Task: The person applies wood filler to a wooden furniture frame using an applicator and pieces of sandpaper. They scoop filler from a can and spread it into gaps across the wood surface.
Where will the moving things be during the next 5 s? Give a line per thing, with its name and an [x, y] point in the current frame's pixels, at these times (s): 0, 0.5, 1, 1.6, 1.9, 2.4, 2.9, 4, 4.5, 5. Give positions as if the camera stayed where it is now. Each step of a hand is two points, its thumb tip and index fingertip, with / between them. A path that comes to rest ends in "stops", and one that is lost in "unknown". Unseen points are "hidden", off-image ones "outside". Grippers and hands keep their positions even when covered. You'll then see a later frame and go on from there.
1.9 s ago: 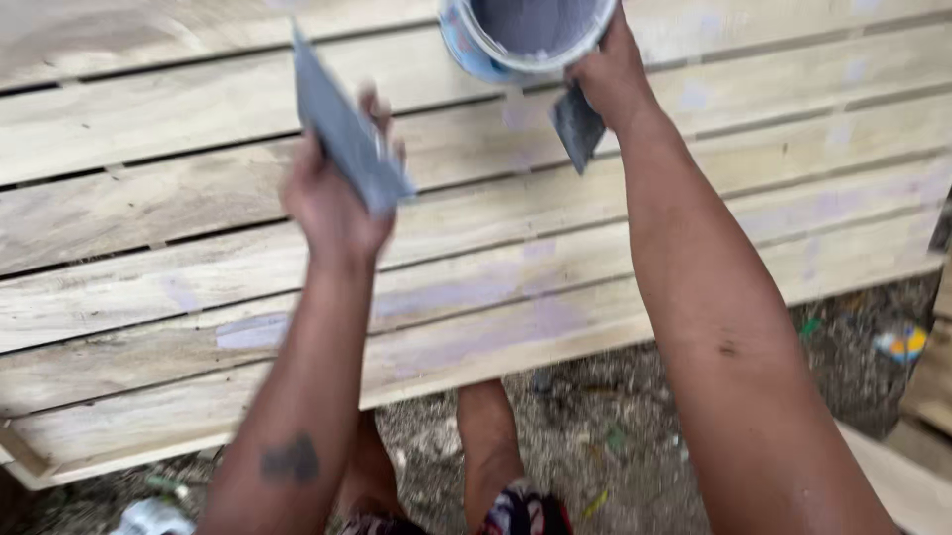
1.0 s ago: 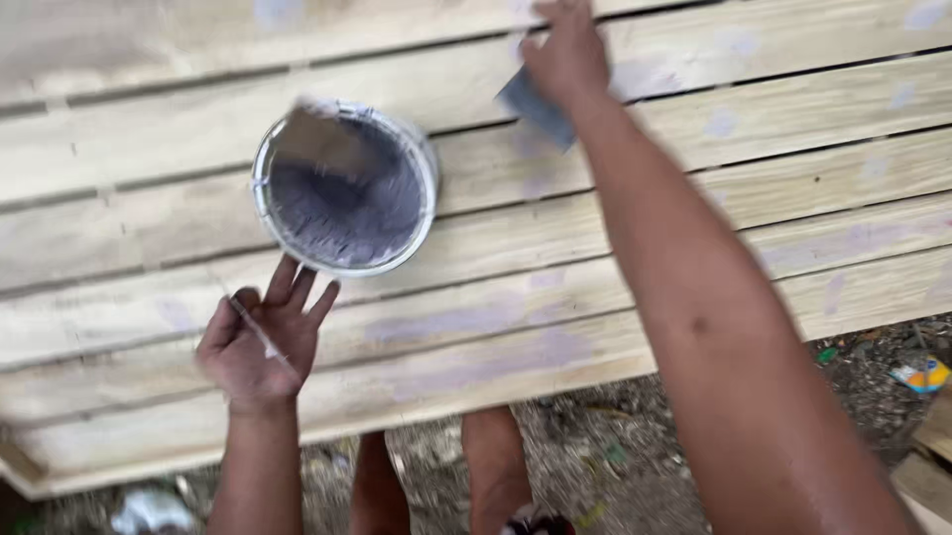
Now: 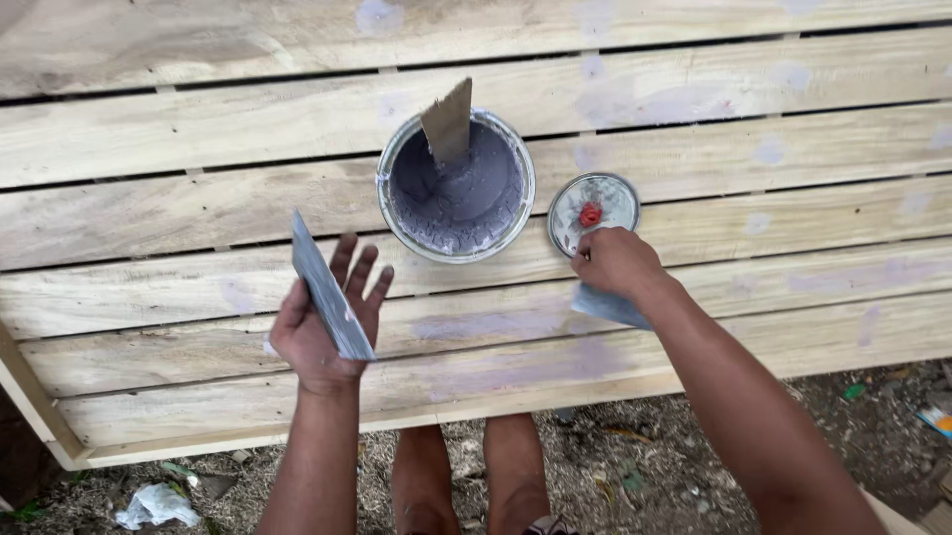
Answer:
flat wooden stirring stick: [448, 125] [501, 165] [660, 259] [676, 308] [760, 440] [781, 517] outside outside outside [537, 189]
round metal lid with red blob: [593, 214] [570, 136] stops
larger square metal scraper: [327, 293] [416, 377] [428, 463] [422, 358] [456, 326] [592, 386] [502, 514] outside outside [158, 464]
smaller dark metal scraper: [610, 305] [576, 245] [646, 356] [665, 452] outside outside hidden hidden outside [532, 352]
left hand: [295, 276]/[324, 230] [381, 362]/[374, 365] [409, 461]/[404, 422] [368, 356]/[396, 317] [403, 323]/[425, 281] [563, 350]/[595, 321] [442, 502]/[497, 446] outside unknown
right hand: [578, 260]/[582, 256] [498, 188]/[547, 180] [664, 293]/[676, 268] [751, 390]/[738, 376] outside outside outside unknown

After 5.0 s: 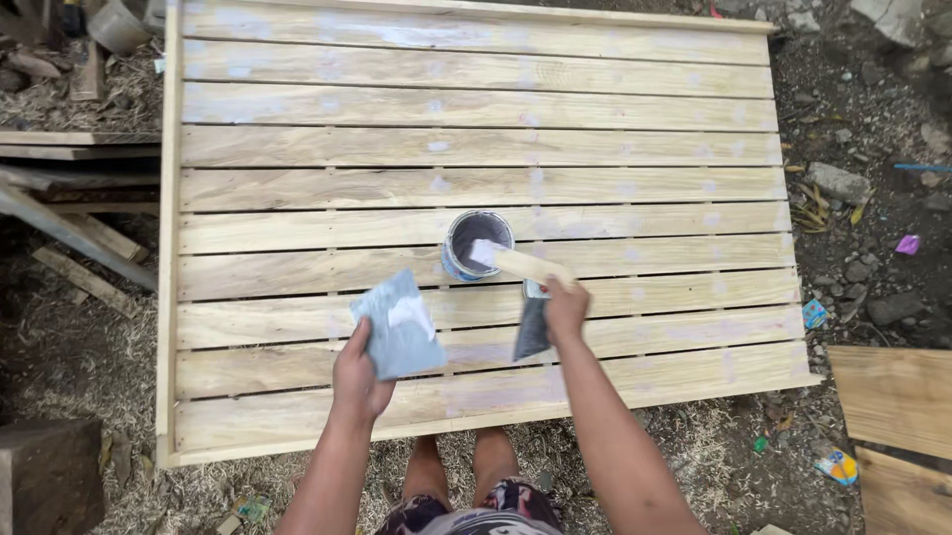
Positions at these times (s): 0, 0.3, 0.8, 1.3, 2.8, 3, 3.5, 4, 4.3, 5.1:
flat wooden stirring stick: [522, 265] [499, 221] stops
larger square metal scraper: [399, 327] [429, 312] [453, 313] [454, 325] outside outside outside outside outside outside
smaller dark metal scraper: [533, 328] [561, 311] [560, 277] [547, 276] outside outside outside hidden hidden outside
left hand: [366, 316]/[390, 302] [403, 306]/[420, 299] [431, 307]/[443, 301] [434, 317]/[444, 314] outside outside outside outside outside outside
right hand: [554, 273]/[553, 274] [580, 273]/[566, 281] [561, 284]/[558, 276] [549, 282]/[546, 273] outside outside unknown

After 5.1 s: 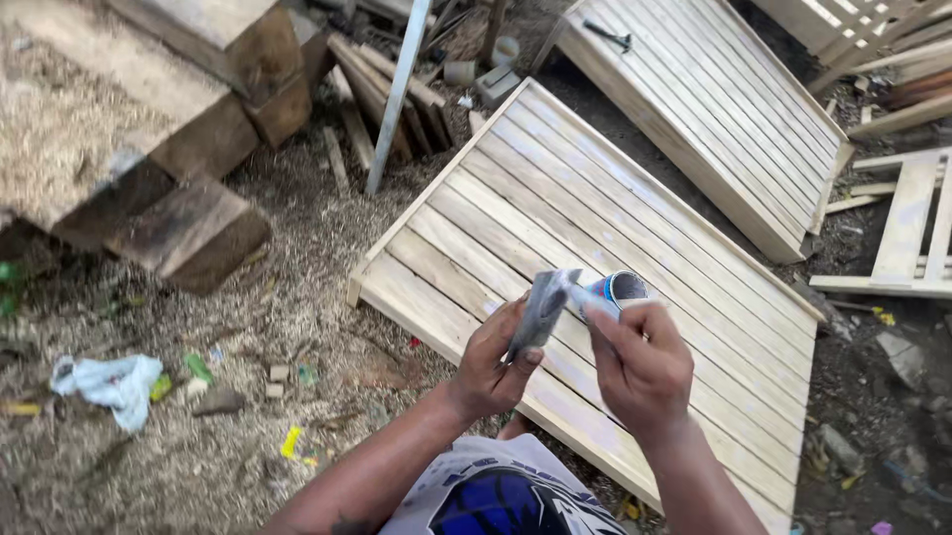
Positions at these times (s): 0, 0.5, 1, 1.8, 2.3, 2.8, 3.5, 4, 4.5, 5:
larger square metal scraper: [543, 309] [525, 303] [527, 299] [549, 304] [547, 299] [544, 285] [534, 291] [527, 286] [465, 287] [416, 313]
smaller dark metal scraper: [592, 305] [580, 310] [585, 320] [614, 334] [595, 327] [596, 298] [584, 315] [569, 309] [561, 294] [540, 308]
left hand: [533, 349]/[529, 297] [519, 340]/[515, 289] [509, 324]/[517, 278] [526, 322]/[537, 277] [521, 326]/[534, 284] [517, 310]/[524, 264] [510, 317]/[520, 270] [502, 315]/[506, 267] [438, 292]/[457, 278] [376, 320]/[391, 294]
right hand: [586, 335]/[581, 320] [571, 337]/[565, 320] [577, 344]/[567, 320] [592, 377]/[592, 328] [585, 374]/[594, 325] [589, 348]/[590, 311] [591, 334]/[580, 304] [583, 337]/[569, 308] [567, 318]/[563, 302] [548, 318]/[536, 304]

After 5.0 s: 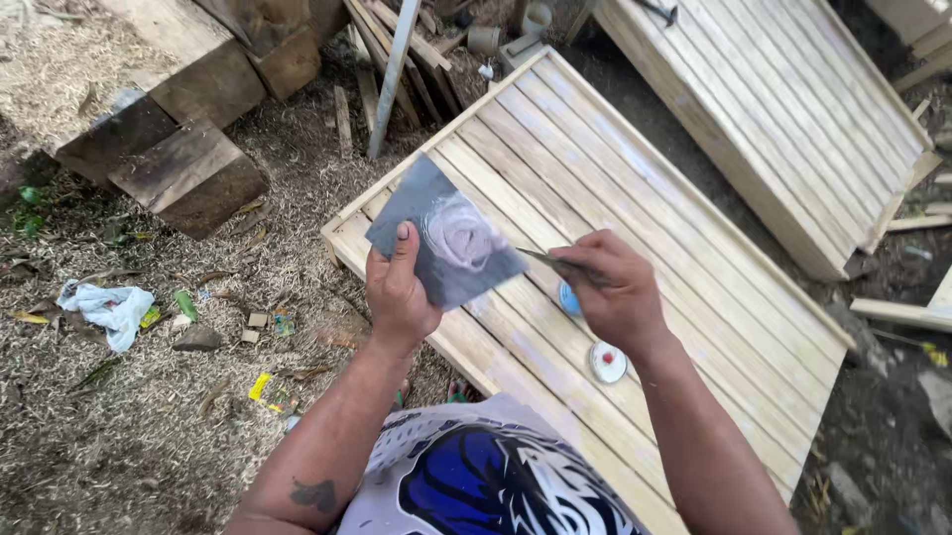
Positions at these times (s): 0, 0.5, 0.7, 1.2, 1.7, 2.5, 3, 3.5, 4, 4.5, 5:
larger square metal scraper: [445, 233] [476, 267] [482, 271] [492, 263] [424, 213] [450, 223] [456, 255] [444, 246] [379, 176] [427, 184] [461, 230]
smaller dark metal scraper: [562, 265] [522, 233] [561, 281] [532, 268] [547, 223] [480, 308] [494, 234] [503, 222] [445, 244] [467, 185] [488, 155]
left hand: [408, 226]/[428, 211] [440, 229]/[458, 217] [454, 231]/[478, 227] [486, 233]/[524, 238] [367, 191]/[392, 185] [402, 193]/[435, 186] [419, 214]/[440, 211] [407, 188]/[428, 190] [330, 156]/[364, 140] [410, 180]/[438, 166] [429, 188]/[452, 184]
right hand: [566, 277]/[559, 260] [511, 239]/[501, 218] [567, 220]/[541, 212] [543, 218]/[546, 233] [568, 244]/[576, 219] [463, 196]/[453, 188] [499, 165]/[441, 166] [507, 168]/[459, 170] [463, 265]/[451, 246] [472, 187]/[470, 176] [497, 115]/[487, 104]

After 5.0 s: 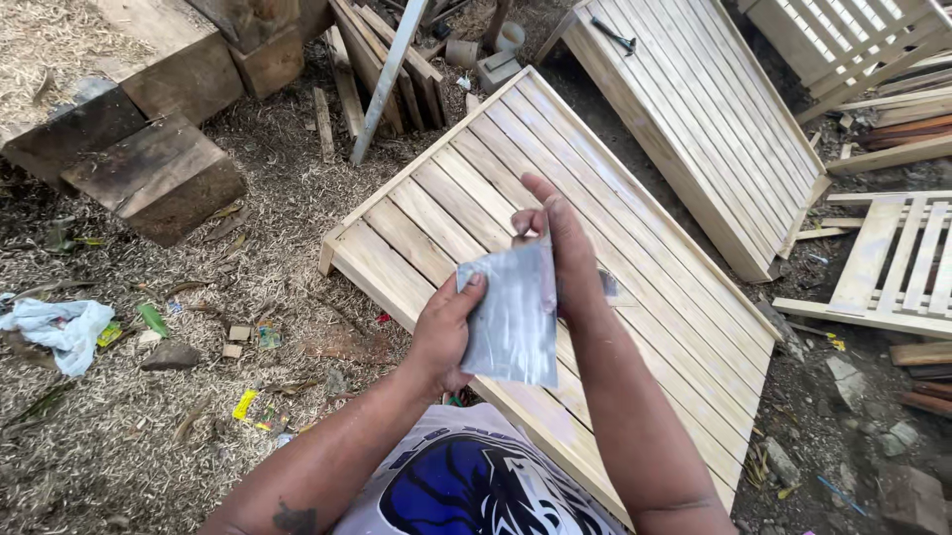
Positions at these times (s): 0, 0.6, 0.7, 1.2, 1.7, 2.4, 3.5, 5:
larger square metal scraper: [509, 315] [523, 301] [509, 272] [529, 195] [562, 289] [468, 311] [252, 310] [290, 345]
smaller dark metal scraper: [538, 242] [572, 280] [536, 359] [535, 289] [664, 232] [522, 369] [313, 328] [387, 318]
left hand: [476, 273]/[496, 265] [481, 264]/[504, 256] [463, 251]/[483, 239] [478, 231]/[499, 170] [528, 261]/[560, 251] [442, 294]/[460, 284] [231, 305]/[244, 306] [271, 339]/[281, 338]
right hand: [555, 211]/[534, 185] [577, 250]/[537, 228] [544, 280]/[535, 255] [528, 310]/[534, 292] [652, 231]/[670, 230] [509, 291]/[513, 274] [330, 324]/[306, 322] [391, 328]/[387, 313]

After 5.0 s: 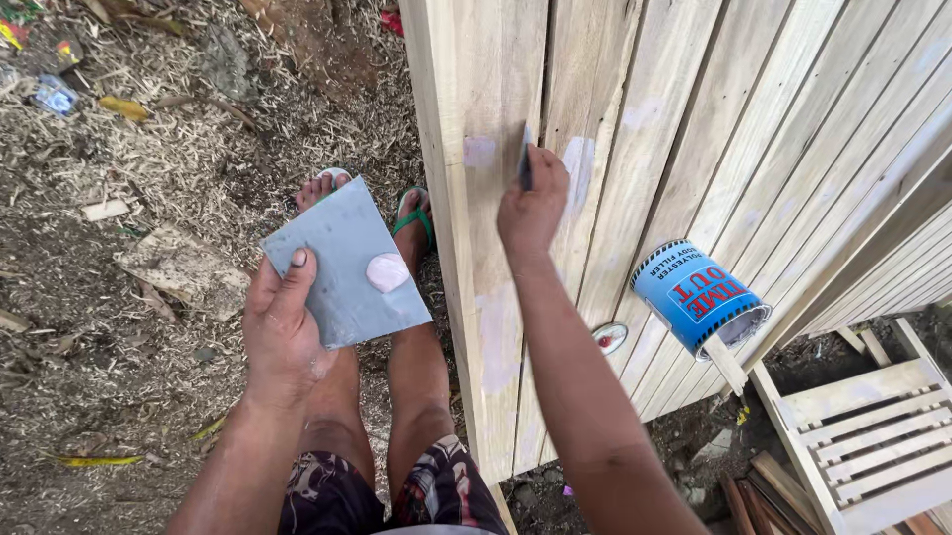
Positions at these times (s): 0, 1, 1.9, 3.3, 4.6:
larger square metal scraper: [348, 265] [359, 239] [467, 196] [347, 153] [584, 229]
smaller dark metal scraper: [525, 158] [490, 172] [518, 272] [539, 41] [640, 268]
left hand: [302, 245]/[315, 203] [319, 235]/[329, 195] [441, 174]/[447, 161] [298, 143]/[319, 127] [564, 217]/[565, 193]
right hand: [523, 183]/[531, 147] [502, 199]/[504, 160] [543, 290]/[513, 262] [569, 80]/[540, 47] [643, 308]/[623, 275]

